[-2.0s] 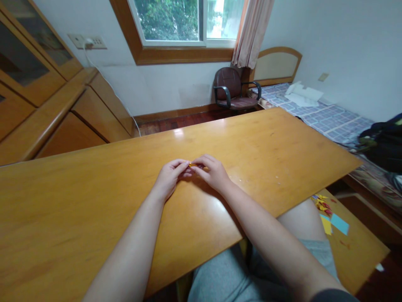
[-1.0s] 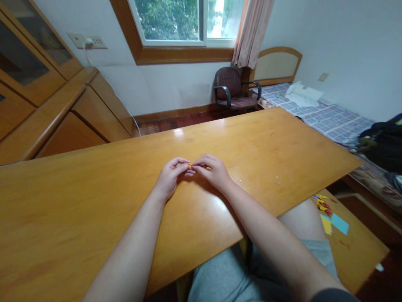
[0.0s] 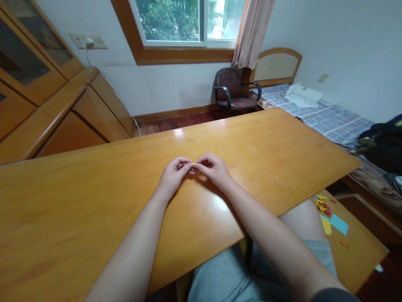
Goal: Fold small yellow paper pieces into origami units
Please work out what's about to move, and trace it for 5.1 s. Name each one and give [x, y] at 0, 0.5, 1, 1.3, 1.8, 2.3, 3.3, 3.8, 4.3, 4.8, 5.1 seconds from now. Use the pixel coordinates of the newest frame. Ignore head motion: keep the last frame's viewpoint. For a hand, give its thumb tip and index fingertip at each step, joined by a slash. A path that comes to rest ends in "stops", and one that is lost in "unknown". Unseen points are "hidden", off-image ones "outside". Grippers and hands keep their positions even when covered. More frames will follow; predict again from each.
right hand: [195, 165]/[197, 166] [196, 166]/[197, 164] [196, 164]/[199, 161] stops

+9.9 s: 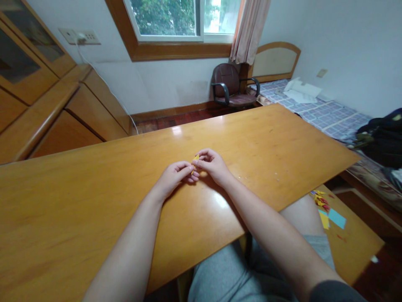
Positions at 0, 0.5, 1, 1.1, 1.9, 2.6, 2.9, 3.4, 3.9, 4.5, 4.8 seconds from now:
right hand: [194, 162]/[198, 157] [197, 156]/[197, 156] [193, 163]/[197, 166] [193, 163]/[198, 166] [193, 163]/[199, 167] [195, 160]/[201, 165] [195, 162]/[199, 165] [195, 161]/[201, 168] [199, 152]/[195, 162] [196, 158]/[198, 164] [194, 160]/[196, 165]

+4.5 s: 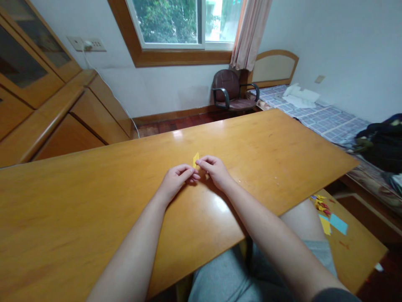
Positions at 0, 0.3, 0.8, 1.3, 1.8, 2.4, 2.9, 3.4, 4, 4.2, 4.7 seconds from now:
left hand: [196, 169]/[197, 174] [197, 170]/[197, 176] [197, 170]/[198, 175] [197, 171]/[197, 175] [197, 172]/[196, 176] [197, 172]/[196, 176] [196, 170]/[196, 174] [191, 165]/[187, 162] stops

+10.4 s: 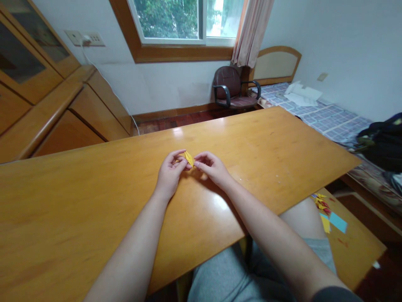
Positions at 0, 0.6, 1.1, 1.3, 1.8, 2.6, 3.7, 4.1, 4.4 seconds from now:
small folded yellow paper piece: [190, 159] [188, 160] [190, 160] [191, 160] [195, 161] [195, 160] [195, 160] [195, 162] [194, 167]
left hand: [188, 160]/[184, 152] [188, 161]/[183, 154] [190, 163]/[184, 157] [191, 163]/[184, 158] [192, 163]/[188, 163] [193, 162]/[190, 164] [195, 164]/[192, 161] stops
right hand: [194, 165]/[195, 161] [196, 163]/[195, 161] [198, 159]/[197, 159] [199, 159]/[198, 159] [201, 156]/[201, 156] [197, 163]/[199, 159] stops

